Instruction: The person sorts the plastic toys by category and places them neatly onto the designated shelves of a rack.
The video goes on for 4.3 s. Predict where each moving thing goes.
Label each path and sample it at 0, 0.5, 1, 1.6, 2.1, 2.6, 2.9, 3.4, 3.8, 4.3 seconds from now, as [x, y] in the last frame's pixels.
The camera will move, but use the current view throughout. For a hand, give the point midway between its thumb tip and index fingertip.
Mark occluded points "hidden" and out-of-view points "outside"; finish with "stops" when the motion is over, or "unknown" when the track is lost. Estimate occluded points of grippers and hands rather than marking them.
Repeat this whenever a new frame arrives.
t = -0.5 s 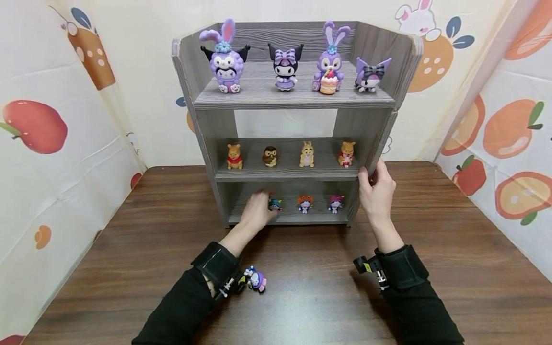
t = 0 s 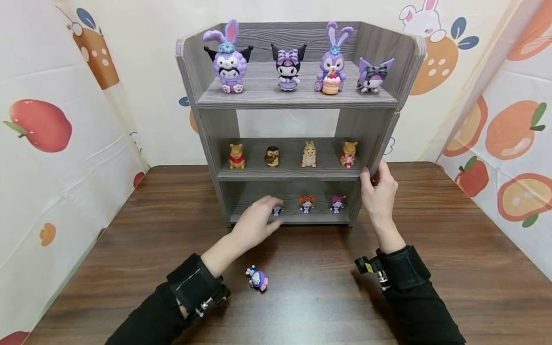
small purple-haired figurine: [257, 279] [257, 279] hidden hidden [269, 279] [271, 253] [267, 248] stops
left hand: [283, 214] [284, 267] [259, 288] [261, 288] [265, 282] [278, 257] [272, 249] [266, 250] [267, 248] [265, 252]

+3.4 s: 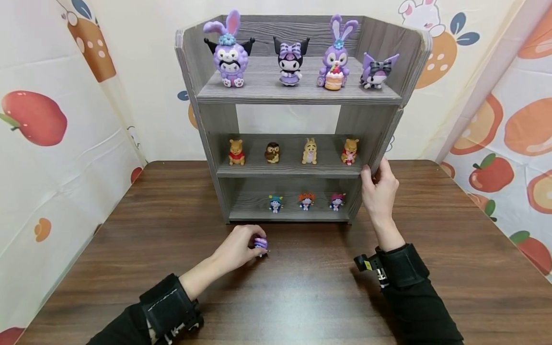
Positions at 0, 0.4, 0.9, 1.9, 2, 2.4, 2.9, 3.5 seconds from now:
small purple-haired figurine: [260, 246] [262, 246] [264, 248] [250, 204] [250, 203] [248, 202] hidden hidden
left hand: [265, 248] [266, 246] [264, 250] [248, 207] [248, 206] [244, 204] [242, 204] unknown

